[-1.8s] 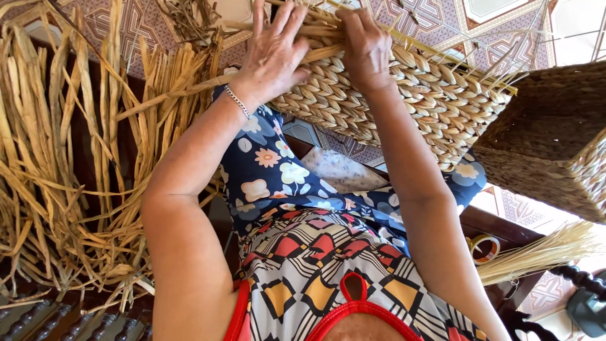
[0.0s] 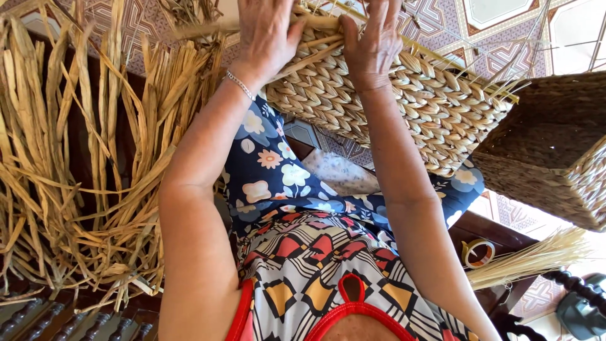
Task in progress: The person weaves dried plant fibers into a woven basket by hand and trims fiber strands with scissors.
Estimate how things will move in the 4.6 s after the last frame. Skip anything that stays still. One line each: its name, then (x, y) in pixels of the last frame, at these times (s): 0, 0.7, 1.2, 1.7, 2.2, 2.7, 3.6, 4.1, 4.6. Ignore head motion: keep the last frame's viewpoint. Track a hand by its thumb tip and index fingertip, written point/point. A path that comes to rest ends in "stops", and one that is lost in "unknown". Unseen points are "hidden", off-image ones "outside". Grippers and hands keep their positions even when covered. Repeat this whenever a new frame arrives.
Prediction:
unfinished woven basket: (393, 99) (393, 98) (392, 99) (395, 105) (377, 88) (386, 98) (333, 79) (347, 94) (340, 89)
long dried fiber strand: (294, 66) (235, 2) (193, 94) (264, 85) (293, 77) (293, 77) (293, 77) (293, 77) (332, 177)
right hand: (348, 4)/(358, 2) (342, 23)/(341, 22) (342, 17)/(339, 13) (336, 21)/(339, 25) (435, 43)/(435, 39) (429, 54)/(429, 55) (436, 53)/(432, 53) (453, 111)/(454, 107) (398, 105)/(406, 103)

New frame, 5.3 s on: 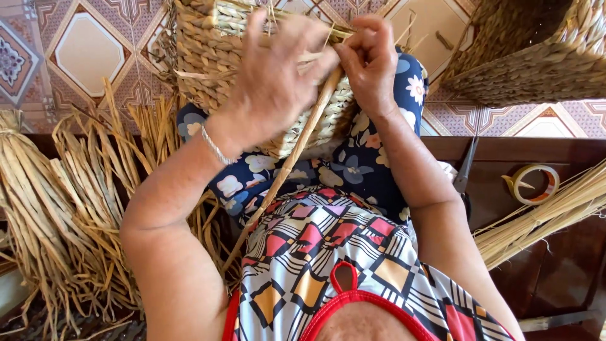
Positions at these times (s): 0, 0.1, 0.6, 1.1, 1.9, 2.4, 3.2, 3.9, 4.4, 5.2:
long dried fiber strand: (292, 161) (287, 166) (251, 144) (303, 16) (286, 47) (204, 31) (286, 102) (278, 93) (302, 120) (318, 124)
left hand: (311, 66)/(317, 60) (304, 91)/(336, 79) (318, 45)/(318, 41) (320, 53)/(314, 63) (298, 46)/(279, 42) (300, 46)/(297, 36) (315, 28)/(311, 42) (320, 30)/(324, 32) (300, 34)/(302, 27) (292, 37)/outside
right hand: (338, 44)/(345, 35) (341, 40)/(354, 21) (331, 55)/(331, 46) (331, 41)/(331, 32) (328, 33)/(337, 37) (315, 65)/(313, 46) (331, 33)/(332, 29) (310, 54)/(317, 45) (339, 35)/(335, 29) (329, 42)/(337, 31)

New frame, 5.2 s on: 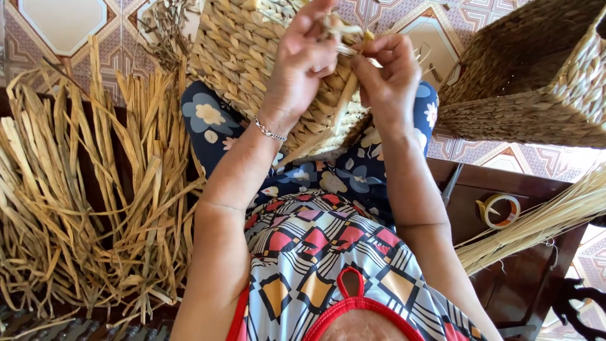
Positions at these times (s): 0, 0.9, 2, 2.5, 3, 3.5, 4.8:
unfinished woven basket: (284, 74) (327, 56) (300, 75) (278, 81) (274, 78) (290, 82) (290, 83)
long dried fiber strand: (331, 131) (385, 125) (356, 136) (323, 138) (323, 138) (323, 138) hidden
tan dried fiber strand: hidden hidden hidden (282, 72) (299, 82) (212, 100) hidden
right hand: (359, 55)/(369, 46) (434, 23)/(443, 34) (393, 40)/(405, 44) (360, 49)/(361, 46) (331, 68)/(344, 44) (372, 56)/(373, 50) (355, 63)/(353, 58)

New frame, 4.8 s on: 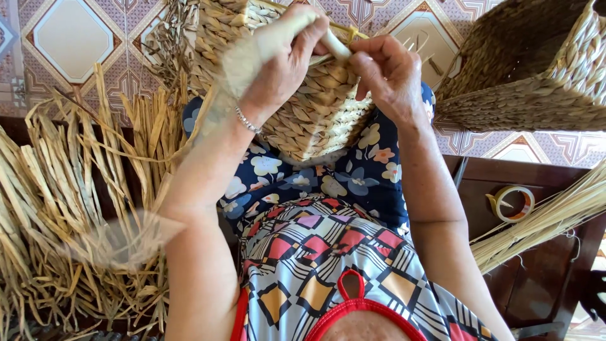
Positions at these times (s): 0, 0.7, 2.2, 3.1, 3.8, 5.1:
unfinished woven basket: (294, 81) (304, 79) (321, 98) (323, 99) (322, 97) (318, 101)
tan dried fiber strand: hidden (276, 91) (360, 148) (352, 159) (362, 116) (328, 162)
pale dried fiber strand: (260, 52) (362, 9) (387, 47) (324, 74) hidden (302, 51)
left hand: (324, 28)/(327, 30) (221, 20)/(196, 6) (392, 76)/(381, 84) (337, 71)/(332, 68) (348, 130)/(347, 109) (376, 101)/(375, 100)
right hand: (358, 54)/(355, 50) (392, 28)/(411, 29) (417, 79)/(418, 75) (392, 76)/(401, 78) (408, 70)/(401, 69) (387, 78)/(395, 65)

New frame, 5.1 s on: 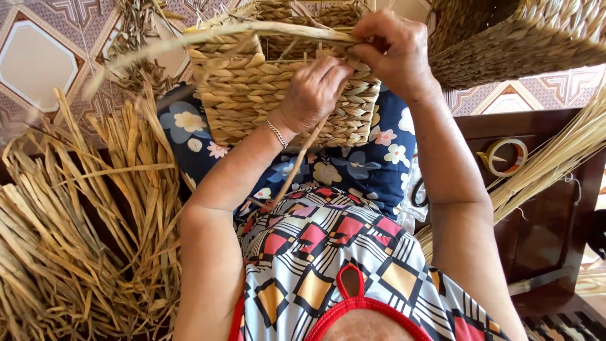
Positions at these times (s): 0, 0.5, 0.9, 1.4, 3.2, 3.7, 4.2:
unfinished woven basket: (284, 81) (285, 83) (287, 79) (292, 79) (296, 87) (292, 87) (299, 82)
tan dried fiber strand: (308, 144) (310, 127) (308, 129) (320, 108) (345, 57) (307, 36) (315, 38)
pale dried fiber strand: (256, 28) (311, 36) (308, 68) (266, 65) (281, 76) (294, 74) (298, 71)
left hand: (347, 71)/(345, 70) (290, 25)/(292, 23) (302, 77)/(292, 80) (313, 133)/(298, 104) (335, 44)/(345, 41) unknown
right hand: (353, 44)/(358, 27) (352, 41)/(357, 46) (359, 32)/(367, 47) (351, 29)/(350, 32) (346, 75)/(347, 58) (348, 63)/(342, 47) (346, 57)/(333, 42)

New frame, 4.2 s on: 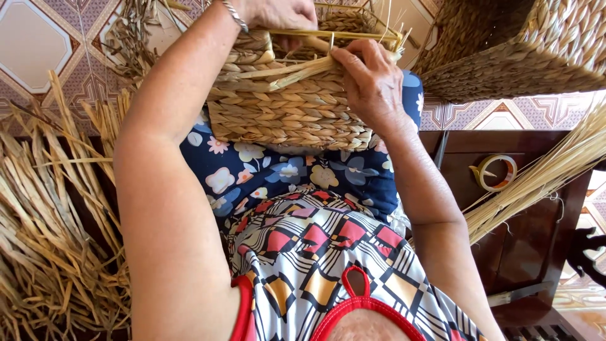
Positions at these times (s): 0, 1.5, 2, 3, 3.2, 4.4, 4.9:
tan dried fiber strand: (317, 44) (304, 46) (298, 45) (383, 67) (384, 67) (379, 65) (376, 66)
pale dried fiber strand: (298, 74) (294, 68) (294, 68) (315, 62) (316, 58) (313, 49) (322, 41)
left hand: (311, 32)/(312, 32) (275, 55)/(275, 42) (278, 39)/(275, 30) (326, 93)/(313, 58) (310, 58)/(302, 48) (317, 53)/(309, 47) (320, 36)/(315, 38)
right hand: (348, 64)/(337, 48) (393, 47)/(402, 20) (370, 58)/(367, 33) (363, 61)/(370, 57) (367, 57)/(377, 61) stops

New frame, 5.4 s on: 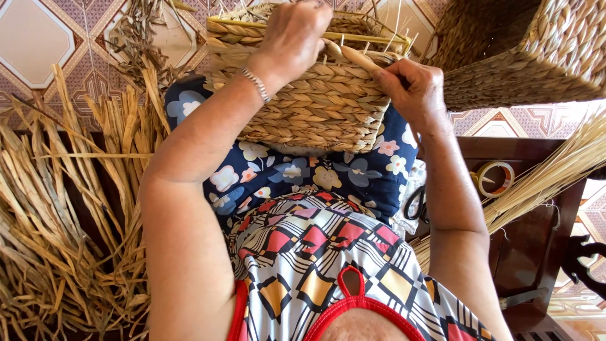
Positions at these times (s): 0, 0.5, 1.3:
pale dried fiber strand: (329, 45) outside outside
left hand: (323, 30)/(326, 14) (332, 19)/(341, 9) (339, 20)/(335, 25)
right hand: (379, 71)/(385, 76) (356, 19)/(346, 11) (343, 7)/outside

